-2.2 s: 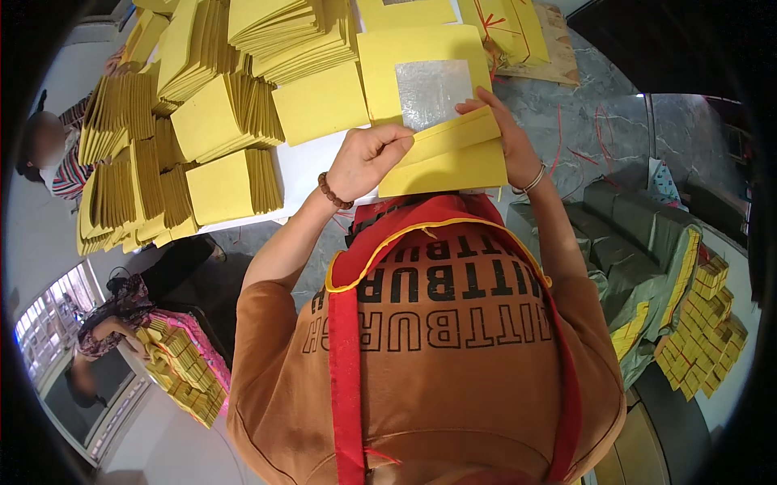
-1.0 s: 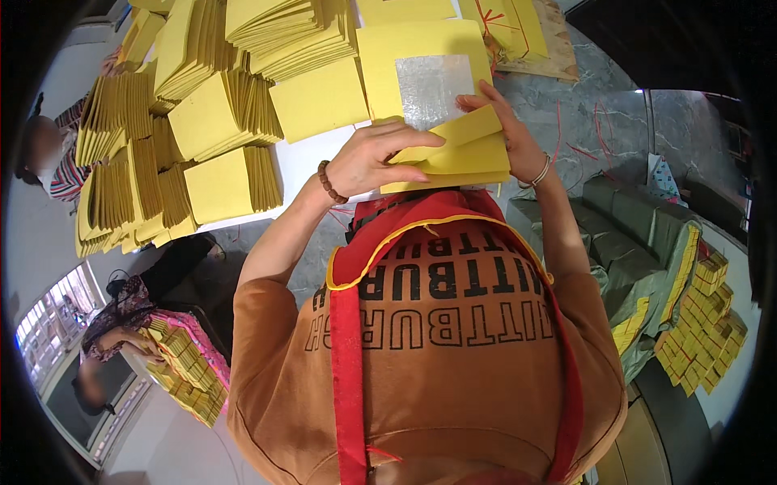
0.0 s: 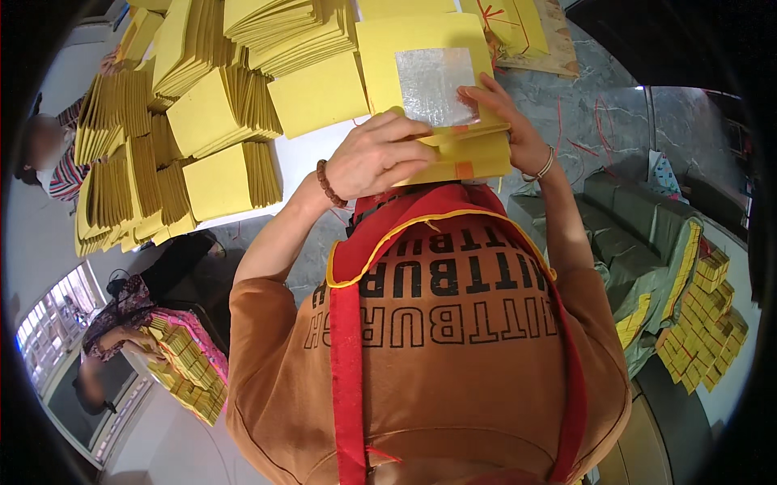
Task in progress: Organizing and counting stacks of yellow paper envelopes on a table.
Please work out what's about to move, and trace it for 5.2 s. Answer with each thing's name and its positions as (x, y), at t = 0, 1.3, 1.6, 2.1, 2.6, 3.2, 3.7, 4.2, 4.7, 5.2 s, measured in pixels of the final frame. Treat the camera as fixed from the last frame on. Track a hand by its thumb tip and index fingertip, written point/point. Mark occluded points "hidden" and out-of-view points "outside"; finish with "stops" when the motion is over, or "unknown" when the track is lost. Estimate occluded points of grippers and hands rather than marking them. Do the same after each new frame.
bunch of yellow paper sheets with silver foil: (435, 95) (436, 132) (436, 152) (430, 87) (430, 93) (429, 92) (430, 91) (428, 85) (426, 83) (426, 91)
left hand: (421, 172)/(436, 149) (382, 156)/(406, 130) (386, 162)/(400, 141) (397, 99)/(385, 95) (389, 114)/(368, 84) (386, 110)/(364, 78) (456, 122)/(452, 67) (445, 124)/(450, 78) (410, 112)/(400, 67) (426, 148)/(435, 94)
right hand: (474, 142)/(464, 94) (484, 152)/(474, 139) (476, 158)/(468, 143) (477, 113)/(476, 98) (479, 117)/(480, 90) (477, 113)/(477, 93) (478, 110)/(478, 89) (415, 147)/(420, 93) (411, 138)/(421, 85) (464, 106)/(475, 52)

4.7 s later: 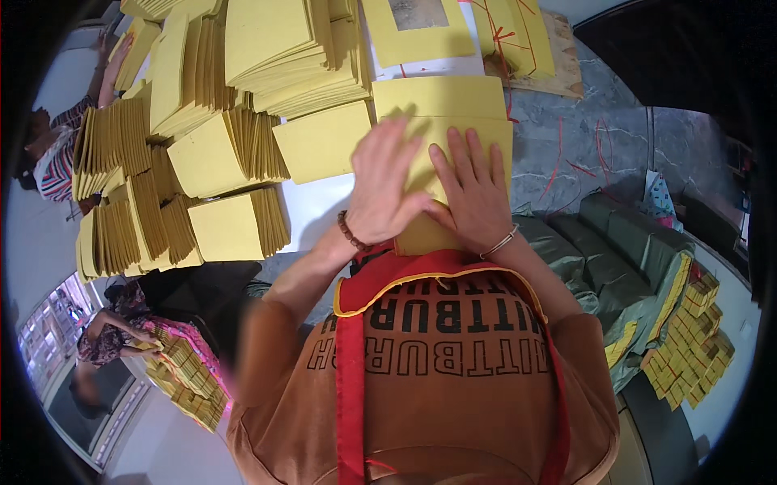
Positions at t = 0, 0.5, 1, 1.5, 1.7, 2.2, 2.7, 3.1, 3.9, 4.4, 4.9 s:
bunch of yellow paper sheets with silver foil: (444, 160) (441, 167) (403, 182) (327, 144) (329, 142) (329, 142) (317, 154) stops
bunch of yellow paper sheets with silver foil: hidden hidden hidden (447, 161) (447, 161) (447, 161) (447, 161) (447, 161) (447, 163) (450, 159) (450, 201)
left hand: (425, 186)/(418, 136) (436, 213)/(450, 162) (383, 186)/(398, 148) (328, 165)/(342, 134) (344, 168)/(347, 137) (350, 168)/(360, 145) (352, 164)/(349, 137) (409, 200)/(380, 152) (422, 219)/(423, 212) (414, 237)/(420, 199) (402, 229)/(417, 215)
right hand: (423, 204)/(436, 149) (479, 184)/(495, 119) (601, 141)/(580, 98) (557, 148)/(542, 113) (548, 145)/(535, 113) (554, 144)/(548, 115) (517, 171)/(519, 137) (469, 193)/(464, 163) (510, 172)/(470, 177) (483, 193)/(471, 167) (495, 219)/(484, 207)

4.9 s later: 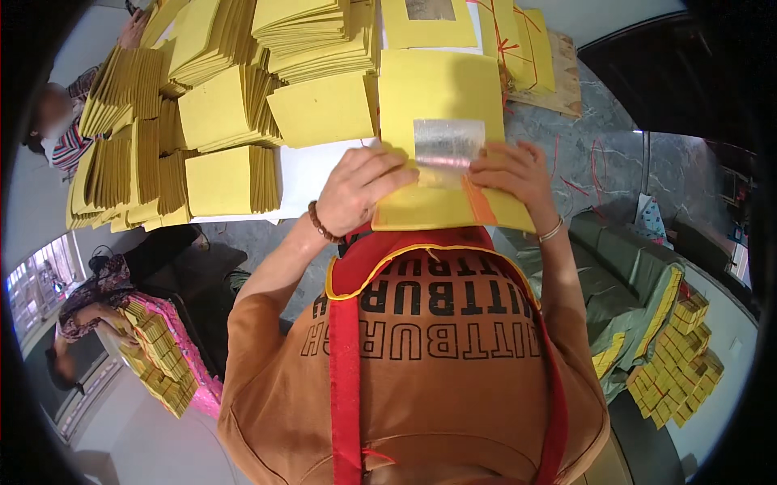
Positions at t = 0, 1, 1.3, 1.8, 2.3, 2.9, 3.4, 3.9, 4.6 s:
bunch of yellow paper sheets with silver foil: (444, 164) (439, 128) (438, 129) (437, 126) (440, 125) (346, 168) (330, 110) stops
left hand: (395, 185)/(411, 171) (389, 135)/(369, 101) (443, 179)/(456, 147) (450, 181)/(462, 137) (450, 176)/(453, 128) (315, 193)/(344, 148) (328, 131)/(347, 104) (358, 133)/(350, 100) (354, 129)/(345, 98)
right hand: (488, 188)/(478, 173) (479, 142)/(488, 116) (479, 143)/(485, 121) (474, 146)/(490, 117) (450, 154)/(465, 109) (541, 121)/(533, 97) (516, 133)/(507, 115) (505, 140)/(498, 121) (470, 163)/(463, 139)

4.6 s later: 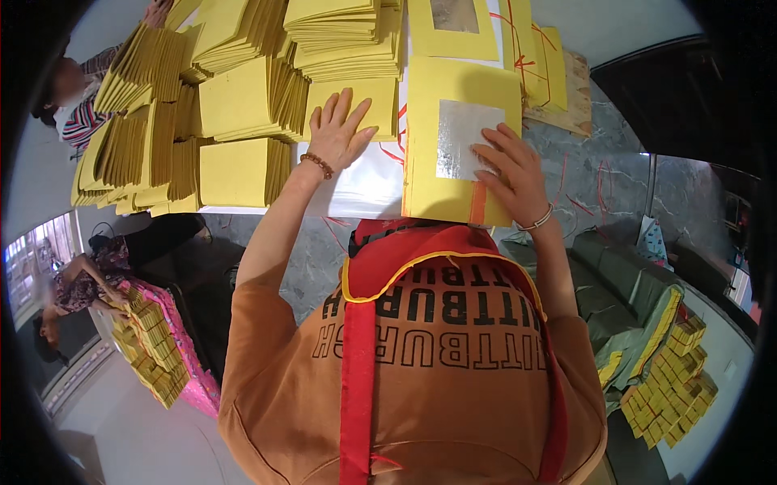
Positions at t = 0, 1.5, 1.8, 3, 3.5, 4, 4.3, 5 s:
left hand: (373, 133)/(366, 102) (365, 140)/(380, 108) (367, 137)/(382, 105) (433, 216)/(449, 198) (431, 198)/(434, 194) (428, 186)/(431, 183) (428, 167)/(429, 172) (421, 172)/(434, 165)
right hand: (486, 174)/(481, 150) (482, 173)/(479, 153) (483, 174)/(479, 153) (521, 149)/(488, 159) (519, 152)/(488, 170) (518, 152)/(487, 168) (493, 175)/(484, 152) (490, 180)/(485, 168)

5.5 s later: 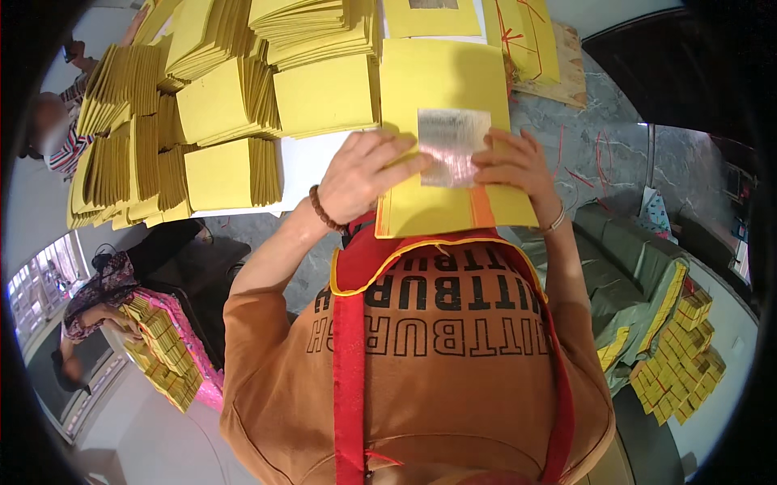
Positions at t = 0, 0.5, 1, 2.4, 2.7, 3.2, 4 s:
bunch of yellow paper sheets with silver foil: (449, 152) (454, 122) (443, 116) (446, 118) (433, 110) (321, 100) (320, 97)
left hand: (398, 171)/(424, 150) (409, 131)/(406, 127) (404, 126)/(393, 114) (453, 169)/(465, 124) (435, 139)/(453, 100) (329, 120)/(343, 87) (343, 127)/(357, 85)
right hand: (488, 185)/(478, 173) (482, 150)/(481, 136) (479, 134)/(485, 109) (462, 156)/(476, 115) (540, 119)/(528, 93) (520, 132)/(508, 116) (470, 158)/(464, 137)

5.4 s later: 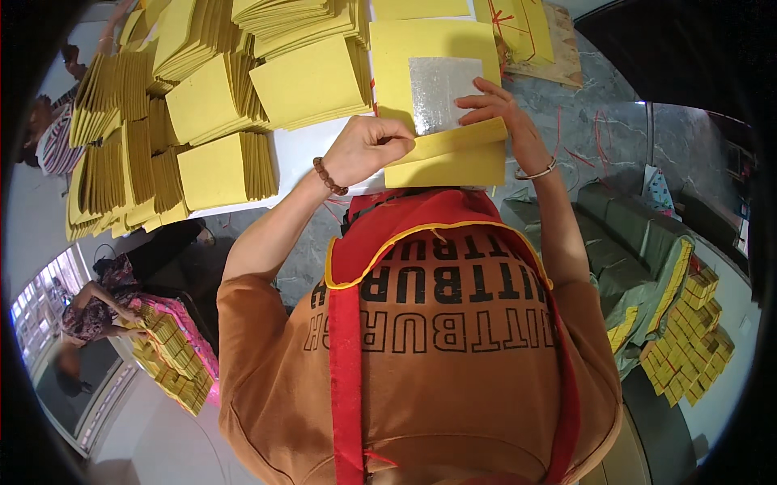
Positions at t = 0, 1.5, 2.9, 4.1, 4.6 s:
left hand: (407, 144)/(409, 148) (407, 152)/(412, 139) (395, 108)/(390, 101) (450, 148)/(454, 94) (441, 122)/(450, 85)
right hand: (502, 105)/(465, 120) (474, 140)/(462, 120) (475, 105)/(482, 73) (449, 147)/(463, 98) (500, 116)/(491, 75)

